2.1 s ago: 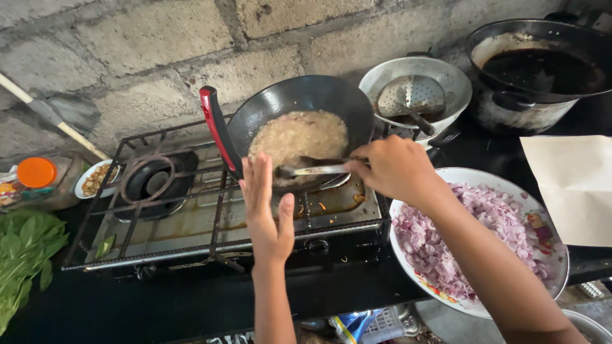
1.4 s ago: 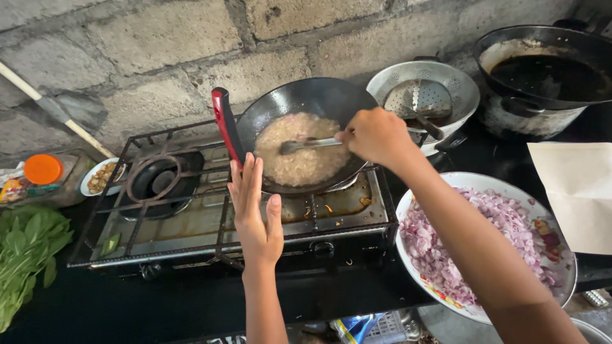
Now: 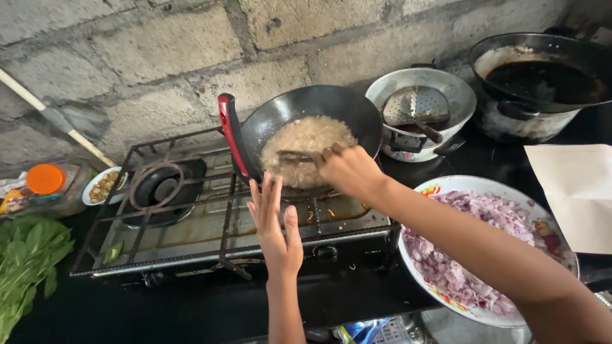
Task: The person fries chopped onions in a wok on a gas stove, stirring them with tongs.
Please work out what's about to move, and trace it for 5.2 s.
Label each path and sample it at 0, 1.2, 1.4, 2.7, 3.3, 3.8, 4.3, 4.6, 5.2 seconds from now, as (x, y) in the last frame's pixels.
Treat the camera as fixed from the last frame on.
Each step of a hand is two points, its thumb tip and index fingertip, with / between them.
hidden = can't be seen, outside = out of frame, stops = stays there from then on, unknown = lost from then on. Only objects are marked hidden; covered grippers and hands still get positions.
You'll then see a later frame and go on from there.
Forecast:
metal tongs: (304, 157) (337, 166) (354, 150) (330, 159) (312, 179) (303, 179) (352, 161) (324, 184) (342, 157)
left hand: (292, 206)/(279, 179) (290, 207)/(279, 180) (284, 205)/(272, 179) (278, 203)/(262, 175) (285, 225)/(263, 187) (291, 225)/(266, 186) (287, 224)/(268, 188) (280, 230)/(263, 188) (282, 214)/(262, 179)
right hand: (329, 165)/(325, 156) (357, 168)/(366, 167) (367, 155)/(381, 154) (344, 171)/(353, 174) (324, 184)/(341, 176) (317, 191)/(329, 186) (368, 164)/(385, 166) (349, 188)/(356, 178) (367, 158)/(379, 163)

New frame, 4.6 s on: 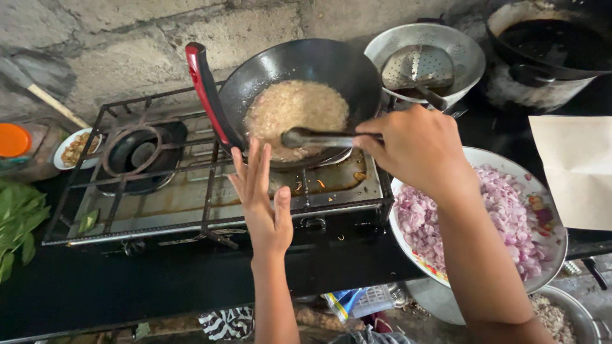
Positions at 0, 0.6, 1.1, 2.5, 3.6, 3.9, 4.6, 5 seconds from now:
metal tongs: (330, 139) (347, 112) (322, 105) (330, 137) (326, 110) (324, 130) (345, 114) (329, 127)
left hand: (285, 185)/(266, 143) (287, 169)/(264, 133) (285, 166)/(261, 131) (265, 171)/(251, 138) (265, 167)/(250, 136) (271, 168)/(258, 136) stops
right hand: (357, 141)/(364, 131) (374, 112)/(387, 118) (339, 102)/(346, 101) (358, 129)/(367, 133) (356, 100)/(359, 91) (344, 130)/(369, 127) (364, 113)/(387, 114) (362, 139)/(364, 118)

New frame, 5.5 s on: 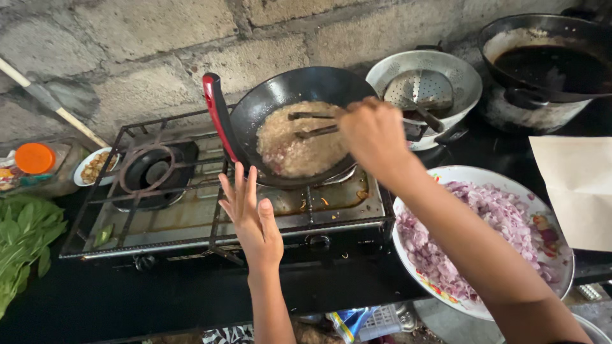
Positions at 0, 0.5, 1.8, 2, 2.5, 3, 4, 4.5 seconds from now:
metal tongs: (319, 123) (323, 130) (302, 130) (327, 147) (313, 118) (334, 137) (343, 111) (336, 124)
left hand: (265, 198)/(253, 168) (269, 194)/(256, 162) (265, 187)/(252, 156) (265, 188)/(255, 156) (269, 184)/(256, 155) (271, 179)/(260, 151) (272, 176)/(260, 146) (279, 175)/(266, 141)
right hand: (353, 120)/(355, 119) (354, 125)/(355, 128) (329, 115)/(328, 106) (366, 147)/(362, 125) (344, 120)/(343, 118) (351, 140)/(371, 138) (359, 118)/(372, 117) (359, 128)/(369, 122)

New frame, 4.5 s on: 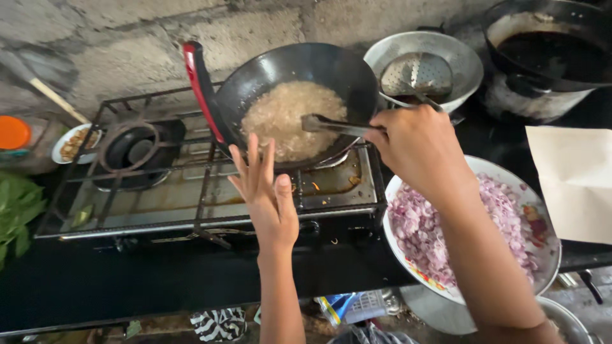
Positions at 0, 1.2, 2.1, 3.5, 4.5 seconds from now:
metal tongs: (342, 127) (327, 135) (333, 129) (350, 120) (326, 147)
left hand: (283, 175)/(272, 140) (283, 187)/(271, 159) (280, 188)/(268, 160) (268, 194)/(254, 168) (273, 194)/(260, 167)
right hand: (365, 133)/(375, 128) (351, 129)/(362, 130) (360, 119)/(369, 119) (371, 125)/(389, 116) (348, 138)/(355, 137)

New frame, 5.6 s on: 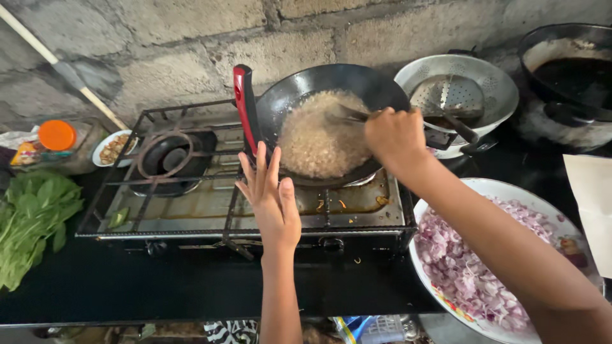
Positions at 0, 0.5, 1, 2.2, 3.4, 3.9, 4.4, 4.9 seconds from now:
metal tongs: (352, 116) (354, 151) (374, 150) (420, 187) (293, 123) (317, 123) (316, 155) (294, 121)
left hand: (288, 177)/(278, 149) (285, 175)/(278, 146) (285, 176)/(279, 149) (284, 256)/(273, 212) (275, 211)/(257, 182) (267, 196)/(249, 169) (265, 198)/(246, 172) (258, 188)/(241, 161)
right hand: (379, 127)/(384, 125) (379, 153)/(400, 150) (396, 152)/(429, 151) (400, 187)/(407, 169) (329, 109)/(328, 103) (341, 112)/(355, 102) (339, 151)/(355, 139) (326, 121)/(328, 123)

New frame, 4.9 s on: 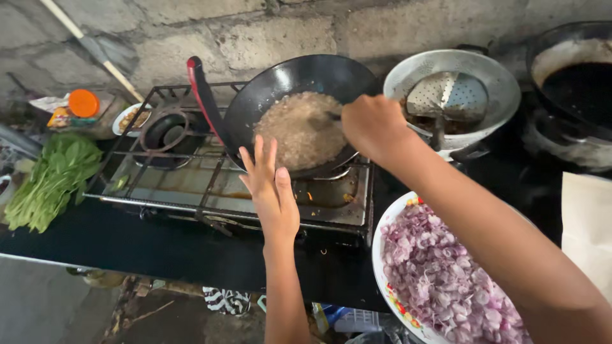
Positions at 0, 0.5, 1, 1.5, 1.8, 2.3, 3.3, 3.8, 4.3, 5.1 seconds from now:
metal tongs: (331, 118) (337, 152) (353, 115) (332, 142) (353, 115) (318, 131) (321, 138) (342, 141) (320, 170) (346, 133)
left hand: (283, 167)/(275, 142) (287, 168)/(281, 141) (288, 175)/(283, 151) (287, 171)/(282, 146) (286, 173)/(280, 148) (288, 171)/(282, 146) (290, 173)/(286, 147) (288, 175)/(285, 149) (279, 176)/(279, 149) (277, 179)/(276, 151)
right hand: (359, 125)/(361, 127) (360, 162)/(380, 159) (375, 124)/(380, 128) (354, 146)/(376, 146) (373, 119)/(387, 120) (342, 128)/(359, 122) (348, 148)/(351, 147) (367, 147)/(368, 150) (349, 182)/(365, 184) (363, 145)/(374, 147)

